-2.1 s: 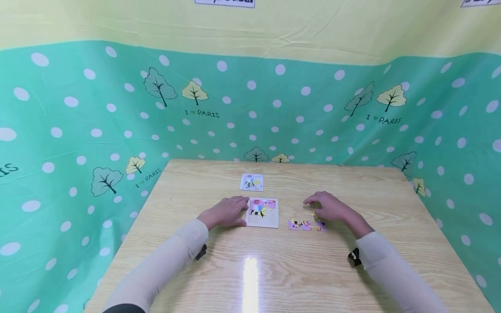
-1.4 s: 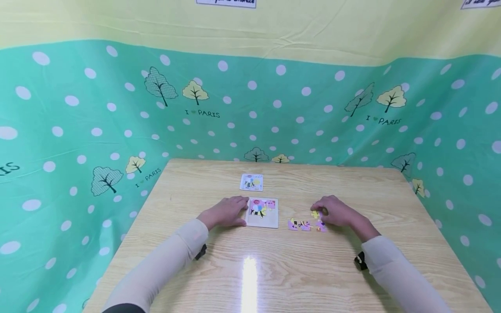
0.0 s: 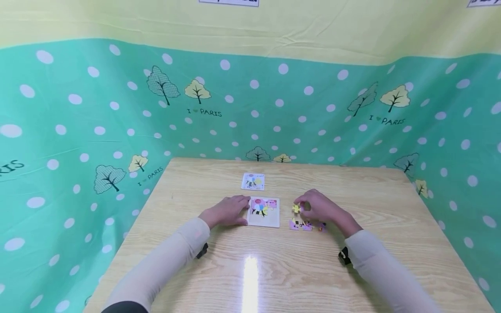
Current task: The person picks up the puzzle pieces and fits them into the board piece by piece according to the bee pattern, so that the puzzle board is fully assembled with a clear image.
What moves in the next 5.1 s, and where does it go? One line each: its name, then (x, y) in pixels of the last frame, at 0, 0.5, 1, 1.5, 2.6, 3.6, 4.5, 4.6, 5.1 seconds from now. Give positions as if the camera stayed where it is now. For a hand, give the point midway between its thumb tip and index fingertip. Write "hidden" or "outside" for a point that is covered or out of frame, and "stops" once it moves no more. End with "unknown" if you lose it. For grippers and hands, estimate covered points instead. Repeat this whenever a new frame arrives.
yellow bee-face puzzle piece: (296, 209) (278, 210) (268, 213) stops
right hand: (297, 210) (278, 212) (269, 214) (269, 214) (277, 214) (298, 228) stops

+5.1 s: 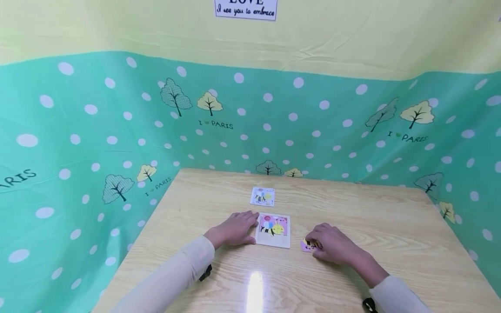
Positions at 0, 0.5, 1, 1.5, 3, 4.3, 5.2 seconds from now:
pink corner puzzle piece with bee tail: (307, 245) (305, 246) (297, 239) (281, 236) (262, 234) stops
right hand: (309, 248) (302, 247) (295, 242) (278, 240) (261, 239) (260, 239) (276, 233)

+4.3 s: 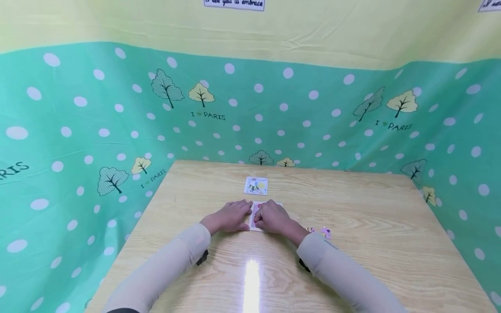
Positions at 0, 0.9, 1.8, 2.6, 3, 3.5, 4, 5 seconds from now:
pink edge puzzle piece with bee stripes: (311, 230) (311, 230) (311, 230) (309, 233) (300, 229) (289, 225) (277, 222) (265, 225)
right hand: (253, 227) (268, 220) (308, 233) (308, 235) (300, 232) (286, 228) (274, 226) (262, 229)

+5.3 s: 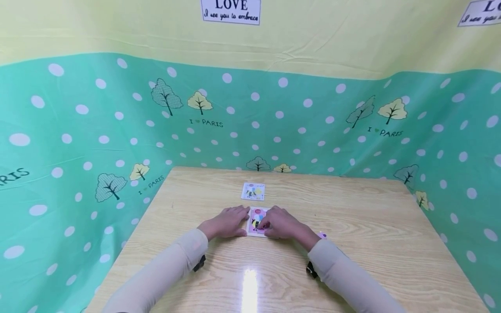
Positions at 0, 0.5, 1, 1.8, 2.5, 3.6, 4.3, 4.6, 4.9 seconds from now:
pink corner puzzle piece with orange spot: (323, 236) (323, 236) (323, 236) (323, 236) (323, 236) (320, 235) (302, 229) (295, 229) (286, 230)
right hand: (259, 234) (259, 235) (272, 227) (305, 228) (318, 237) (317, 237) (299, 232) (292, 231) (282, 232)

